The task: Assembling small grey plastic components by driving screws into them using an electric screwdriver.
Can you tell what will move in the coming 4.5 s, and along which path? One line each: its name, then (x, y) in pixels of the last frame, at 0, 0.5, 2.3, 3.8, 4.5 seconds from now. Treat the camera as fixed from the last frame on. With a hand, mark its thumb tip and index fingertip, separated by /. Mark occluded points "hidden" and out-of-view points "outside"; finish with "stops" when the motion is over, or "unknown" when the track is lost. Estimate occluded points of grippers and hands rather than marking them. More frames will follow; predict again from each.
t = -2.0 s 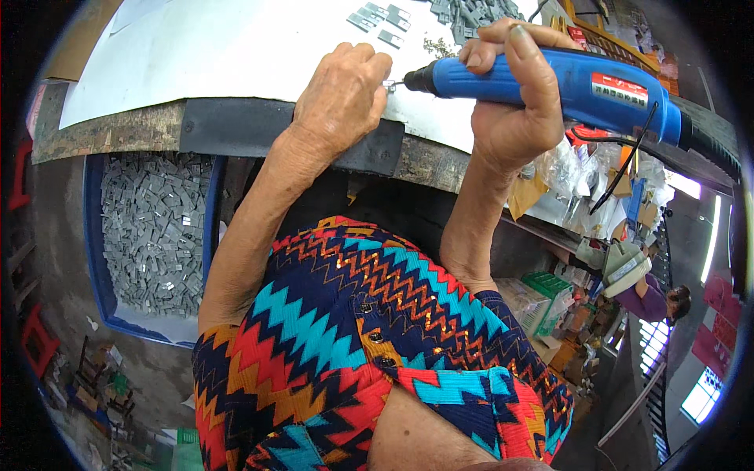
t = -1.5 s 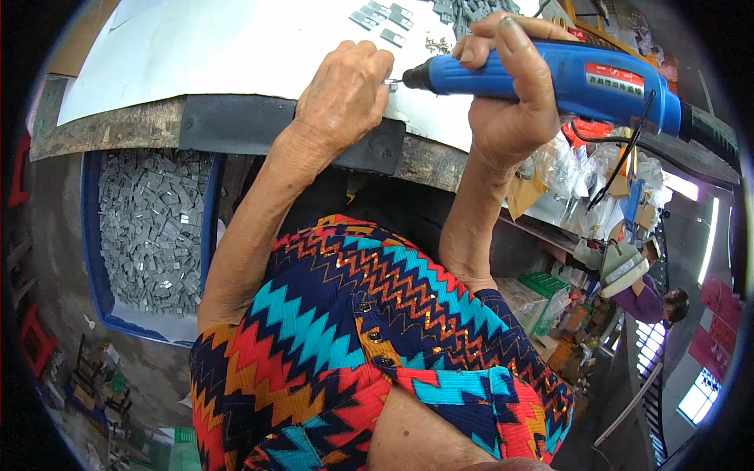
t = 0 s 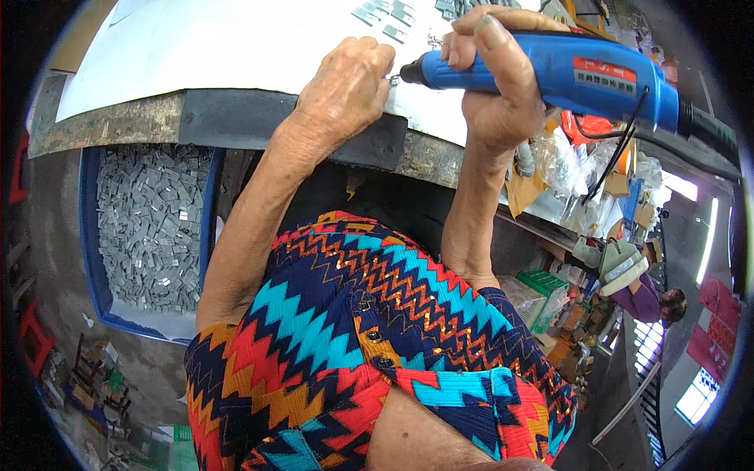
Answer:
blue electric screwdriver: (563, 73) (554, 56) (590, 151) (576, 151) (571, 152)
left hand: (380, 79)/(378, 69) (380, 80)/(378, 70) (382, 79)/(376, 69) (404, 107)/(409, 74) (410, 99)/(404, 89)
right hand: (488, 23)/(508, 13) (468, 11)/(477, 10) (564, 120)/(590, 99) (609, 155)/(605, 120) (603, 155)/(598, 122)

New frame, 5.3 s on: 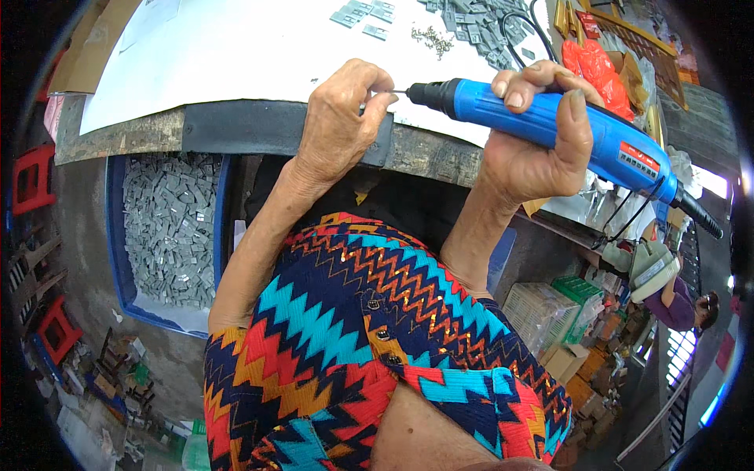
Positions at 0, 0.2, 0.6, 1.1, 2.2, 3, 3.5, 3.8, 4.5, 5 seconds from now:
blue electric screwdriver: (554, 122) (554, 125) (577, 132) (584, 142) (530, 28) (502, 5) outside outside outside (509, 14)
small grey plastic component: (375, 32) (375, 32) (375, 32) (381, 33) (384, 77) stops
left hand: (390, 96)/(386, 91) (388, 96)/(385, 90) (382, 95)/(395, 73) (370, 32)/(381, 19) (377, 76)/(376, 66) stops
right hand: (584, 108)/(574, 73) (565, 98)/(572, 73) (592, 119)/(589, 83) (592, 119)/(592, 96) outside outside outside outside outside (398, 3)/outside

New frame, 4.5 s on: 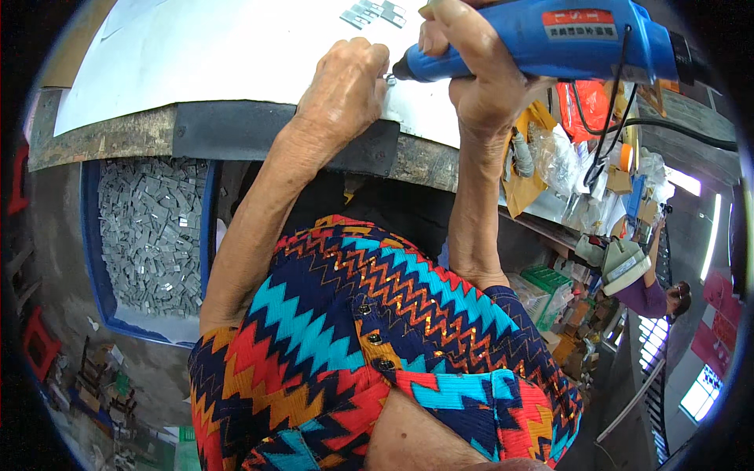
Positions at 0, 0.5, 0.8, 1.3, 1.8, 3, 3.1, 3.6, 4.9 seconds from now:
blue electric screwdriver: (542, 41) (551, 59) (564, 113) (574, 167) (583, 166) (572, 135) (576, 139) (576, 140) (576, 145)
left hand: (375, 81)/(375, 66) (377, 79)/(378, 68) (378, 80)/(376, 71) (375, 86)/(372, 76) (380, 83)/(372, 73) (226, 145)/(225, 134) (365, 94)/(367, 75) (414, 78)/(409, 66) (408, 78)/(410, 72)
right hand: (448, 5)/outside (448, 26)/(477, 7) (457, 75)/(471, 35) (537, 147)/(564, 96) (562, 138)/(585, 120) (571, 110)/(578, 94) (578, 116)/(584, 99) (586, 122)/(587, 103) (577, 117)/(588, 103)

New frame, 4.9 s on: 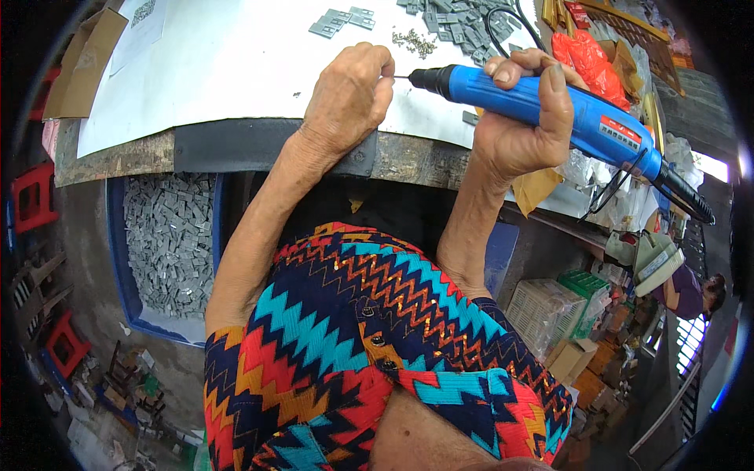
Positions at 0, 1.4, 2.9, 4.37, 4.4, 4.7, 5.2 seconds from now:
blue electric screwdriver: (558, 112) (566, 123) (565, 132) (540, 52) (538, 49) (524, 37) (504, 31)
small grey plastic component: (362, 21) (362, 21) (371, 58) (381, 93) stops
left hand: (384, 77)/(385, 71) (386, 84)/(389, 72) (361, 61)/(365, 50) (371, 90)/(372, 84) stops
right hand: (552, 78)/(563, 61) (560, 88)/(559, 72) (564, 103)/(568, 86) (494, 10)/outside (490, 6)/outside (461, 0)/outside outside

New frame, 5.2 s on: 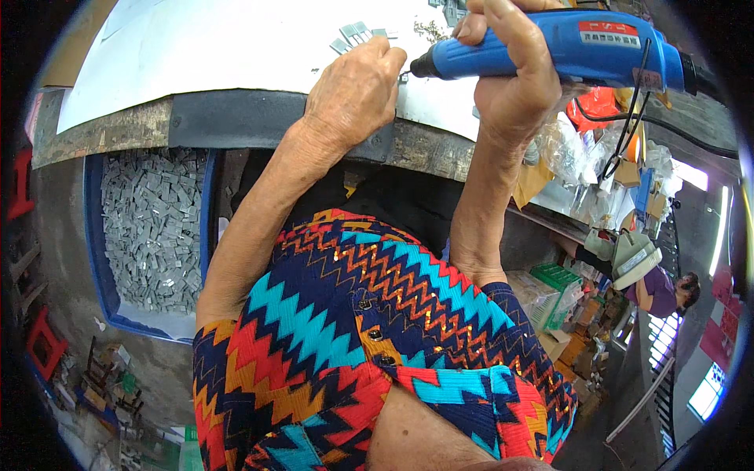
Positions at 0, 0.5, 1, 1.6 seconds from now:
blue electric screwdriver: (560, 48) (544, 31) (542, 28) (555, 55)
right hand: (512, 6)/outside outside outside (466, 23)/(489, 7)

